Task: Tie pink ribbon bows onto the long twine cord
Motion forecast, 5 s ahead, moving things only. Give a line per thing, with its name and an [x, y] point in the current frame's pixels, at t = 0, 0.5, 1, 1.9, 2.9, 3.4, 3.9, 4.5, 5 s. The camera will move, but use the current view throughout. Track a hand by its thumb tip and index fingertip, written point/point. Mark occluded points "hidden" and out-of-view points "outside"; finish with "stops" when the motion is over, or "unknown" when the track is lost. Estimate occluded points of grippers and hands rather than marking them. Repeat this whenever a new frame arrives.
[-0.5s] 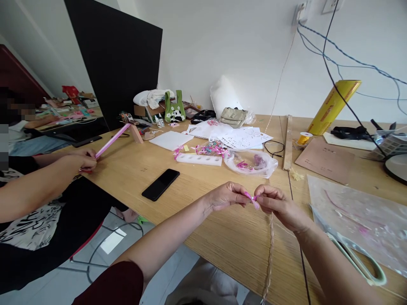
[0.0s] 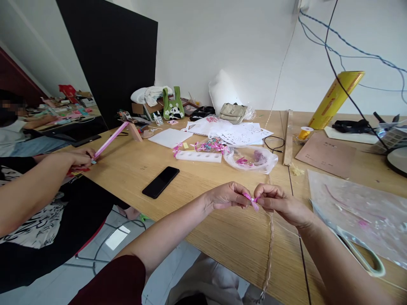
pink ribbon bow: [252, 200] [251, 204] [244, 188] [246, 186] [249, 197] [246, 198] [245, 195] [252, 202] [254, 201]
left hand: [250, 203]/[249, 203] [250, 207]/[249, 205] [242, 193]/[239, 190] [243, 188]/[242, 187] [250, 199]/[249, 200] [247, 199]/[246, 202] [243, 197]/[244, 199] [250, 204]/[251, 207] [250, 203]/[253, 199]
right hand: [258, 201]/[259, 204] [256, 204]/[256, 207] [256, 189]/[257, 192] [250, 189]/[249, 179] [250, 191]/[250, 185] [249, 191]/[249, 185] [249, 197]/[245, 195] [249, 194]/[250, 197] [249, 195]/[250, 197]

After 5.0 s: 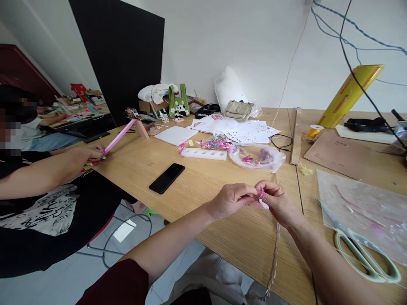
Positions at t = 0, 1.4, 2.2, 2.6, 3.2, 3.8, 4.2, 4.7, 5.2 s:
pink ribbon bow: [261, 199] [254, 186] [257, 174] [271, 189] [253, 175] [267, 193] [250, 176] [256, 182] [251, 176]
thin pale thread: hidden hidden [258, 188] [272, 181] [254, 189] [270, 181] [251, 188] [249, 191] [246, 189]
left hand: [257, 201]/[260, 197] [254, 187]/[254, 188] [256, 175]/[262, 178] [267, 192]/[271, 195] [251, 176]/[253, 180] [262, 196]/[269, 197] [247, 178]/[249, 180] [253, 186]/[252, 189] [248, 178]/[250, 181]
right hand: [256, 193]/[257, 195] [260, 189]/[261, 192] [257, 198]/[260, 204] [276, 176]/[276, 180] [257, 199]/[259, 207] [270, 173]/[273, 178] [255, 198]/[258, 204] [252, 196]/[252, 202] [248, 203]/[250, 210]

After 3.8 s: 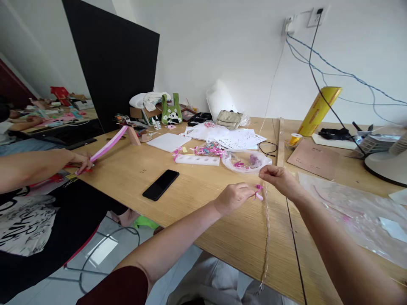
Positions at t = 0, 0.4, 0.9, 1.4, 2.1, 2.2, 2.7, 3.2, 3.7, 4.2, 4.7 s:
pink ribbon bow: [258, 193] [242, 178] [248, 184] [243, 179] [248, 191] [242, 185] [236, 180] [242, 181] [242, 177] [243, 186] [240, 186]
thin pale thread: [259, 182] [243, 189] [241, 192] [238, 191] [251, 184] [249, 187] [244, 192] [252, 186] [258, 194] stops
left hand: [254, 196]/[259, 197] [240, 180]/[242, 183] [245, 188]/[244, 191] [240, 180]/[243, 183] [245, 192]/[247, 194] [241, 186]/[242, 188] [238, 181]/[240, 181] [242, 181]/[244, 182] [241, 178]/[244, 180] [242, 186]/[243, 190] [241, 186]/[241, 191]
right hand: [260, 175]/[262, 180] [248, 198]/[250, 204] [245, 196]/[245, 201] [242, 203]/[243, 209] [253, 179]/[255, 184] [251, 186]/[252, 191] [251, 191]/[254, 197] [259, 188]/[260, 194] [255, 178]/[253, 178] [241, 178]/[243, 183] [240, 179]/[241, 183]

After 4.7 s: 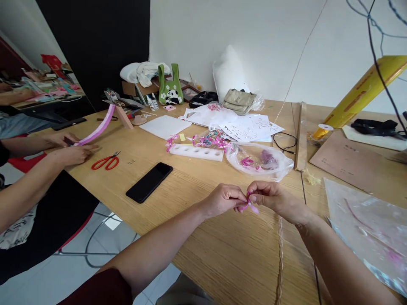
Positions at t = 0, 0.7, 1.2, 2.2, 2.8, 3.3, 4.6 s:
pink ribbon bow: [249, 204] [259, 218] [261, 220] stops
left hand: [250, 204]/[250, 209] [259, 218]/[255, 225] [259, 221]/[256, 228] [259, 224]/[259, 230] [260, 219]/[256, 227] [259, 221]/[258, 227] [258, 223]/[256, 229]
right hand: [251, 196]/[250, 199] [258, 160]/[256, 165] [256, 160]/[256, 162] [255, 159]/[255, 160] [262, 155]/[258, 156] [253, 166]/[251, 165] [249, 166]/[246, 167]

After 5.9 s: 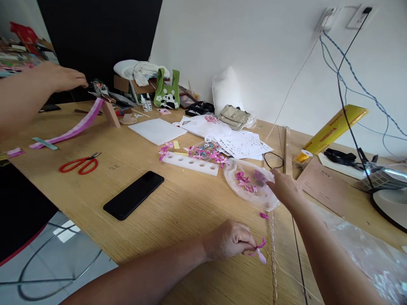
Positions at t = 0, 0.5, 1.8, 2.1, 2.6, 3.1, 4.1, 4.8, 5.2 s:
pink ribbon bow: [259, 249] [260, 251] [260, 250] [259, 250] [259, 248] [254, 231] [252, 230] stops
small pink ribbon piece: hidden hidden hidden hidden [253, 179] [258, 177] [274, 228] [273, 227] [281, 222]
left hand: [257, 249]/[252, 256] [258, 249]/[253, 257] [258, 250]/[253, 257] [256, 250]/[252, 257] [257, 248]/[252, 256] [255, 234]/[255, 238] [253, 237]/[253, 235] stops
right hand: [267, 180]/[270, 172] [255, 191]/[255, 185] [252, 186]/[250, 189] [256, 184]/[252, 186] [256, 184]/[251, 182] [258, 183]/[257, 175] [282, 234]/[276, 234] [278, 233]/[273, 228] [287, 223]/[284, 221]

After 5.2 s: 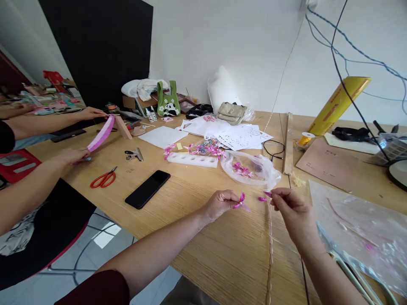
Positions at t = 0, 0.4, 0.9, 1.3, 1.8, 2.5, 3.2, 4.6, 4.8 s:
small pink ribbon piece: [268, 194] [252, 172] [253, 175] [259, 194] [248, 204] [255, 198] [244, 205] hidden hidden
right hand: [272, 194]/[270, 193] [257, 172]/[253, 175] [257, 175]/[253, 174] [264, 194]/[259, 193] [254, 204]/[248, 204] [255, 202]/[253, 196] [247, 205]/[243, 199] [243, 208]/[246, 212] [250, 203]/[247, 198]

